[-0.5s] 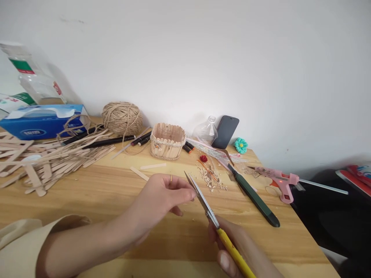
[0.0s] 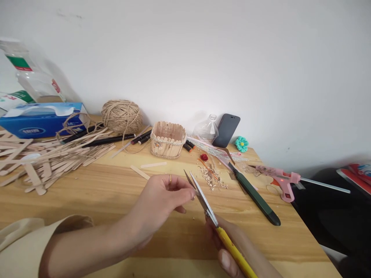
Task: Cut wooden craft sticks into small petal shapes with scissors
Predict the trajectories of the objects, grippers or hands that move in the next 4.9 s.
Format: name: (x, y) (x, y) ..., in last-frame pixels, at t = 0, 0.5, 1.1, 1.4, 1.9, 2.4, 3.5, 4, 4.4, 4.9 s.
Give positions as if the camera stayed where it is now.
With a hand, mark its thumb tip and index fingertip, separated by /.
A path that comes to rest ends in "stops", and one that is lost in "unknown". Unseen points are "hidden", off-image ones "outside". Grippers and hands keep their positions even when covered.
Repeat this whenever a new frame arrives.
scissors with red and yellow handles: hidden (216, 227) (222, 198) (217, 188) stops
small wooden petal piece: (197, 193) (194, 192) (198, 195) (198, 196) (194, 199) (189, 212) (179, 195) stops
small wooden petal piece: hidden hidden hidden hidden hidden (192, 194) (192, 194) (193, 196) (192, 196) (189, 216)
left hand: (197, 192)/(195, 197) (196, 192)/(194, 196) (199, 192)/(197, 197) (198, 195)/(197, 198) (192, 199)/(192, 197) (190, 211)/(189, 211) (173, 195)/(179, 192) (173, 180)/(175, 183) (170, 176)/(173, 180) (192, 213)/(189, 217)

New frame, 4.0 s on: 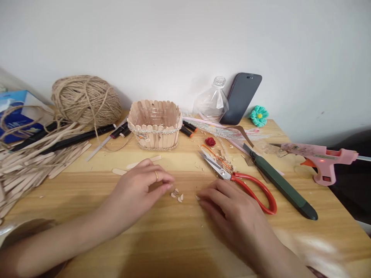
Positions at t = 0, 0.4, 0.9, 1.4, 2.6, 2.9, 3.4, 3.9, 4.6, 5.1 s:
small wooden petal piece: (181, 198) (181, 198) (181, 198) (181, 198) (181, 198) (183, 201) (185, 207) stops
small wooden petal piece: (199, 198) (198, 198) (192, 253) outside (164, 220) (161, 204) (165, 208) (162, 209) (157, 211) (157, 211)
left hand: (169, 183)/(174, 184) (164, 178)/(170, 182) (197, 246)/(194, 247) outside/(194, 270) (169, 217)/(163, 213) (166, 202)/(161, 201) (164, 202)/(170, 205) (162, 198)/(166, 205) (154, 214)/(163, 214) (160, 187)/(162, 193)
right hand: (206, 197)/(199, 200) (203, 195)/(199, 202) (207, 252)/(186, 258) (229, 237)/(221, 211) (196, 208)/(186, 206) (192, 201)/(188, 207) (186, 194)/(177, 200) (196, 184)/(186, 191) (198, 184)/(189, 190) (196, 185)/(186, 190)

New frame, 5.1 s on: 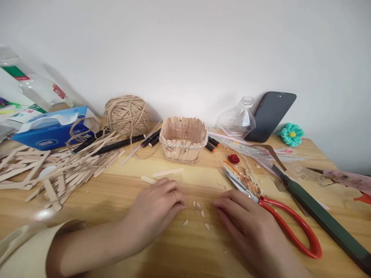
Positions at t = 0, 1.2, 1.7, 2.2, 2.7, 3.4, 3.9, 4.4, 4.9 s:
scissors with red and yellow handles: (258, 201) (255, 202) (271, 212) (349, 265) outside hidden hidden hidden hidden
wooden craft stick: (168, 172) (171, 170) (173, 212) (164, 199) (182, 231) outside hidden hidden hidden
left hand: (182, 202)/(183, 207) (168, 170)/(170, 174) (175, 216)/(178, 223) (158, 208)/(164, 211) unknown
right hand: (220, 206)/(209, 209) (280, 249)/(260, 224) (280, 239)/(279, 216) outside/(320, 272) unknown

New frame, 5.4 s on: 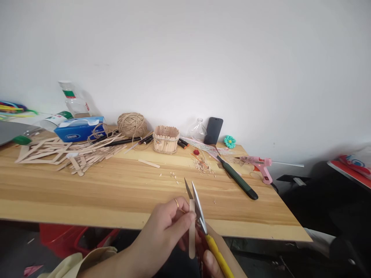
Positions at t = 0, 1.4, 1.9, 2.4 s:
scissors with red and yellow handles: (206, 234) hidden hidden (220, 222)
wooden craft stick: (192, 229) (183, 228) (179, 227) (188, 216)
left hand: (197, 211)/(192, 225) (192, 213)/(184, 226) (191, 214)/(183, 225) (192, 213)/(187, 226)

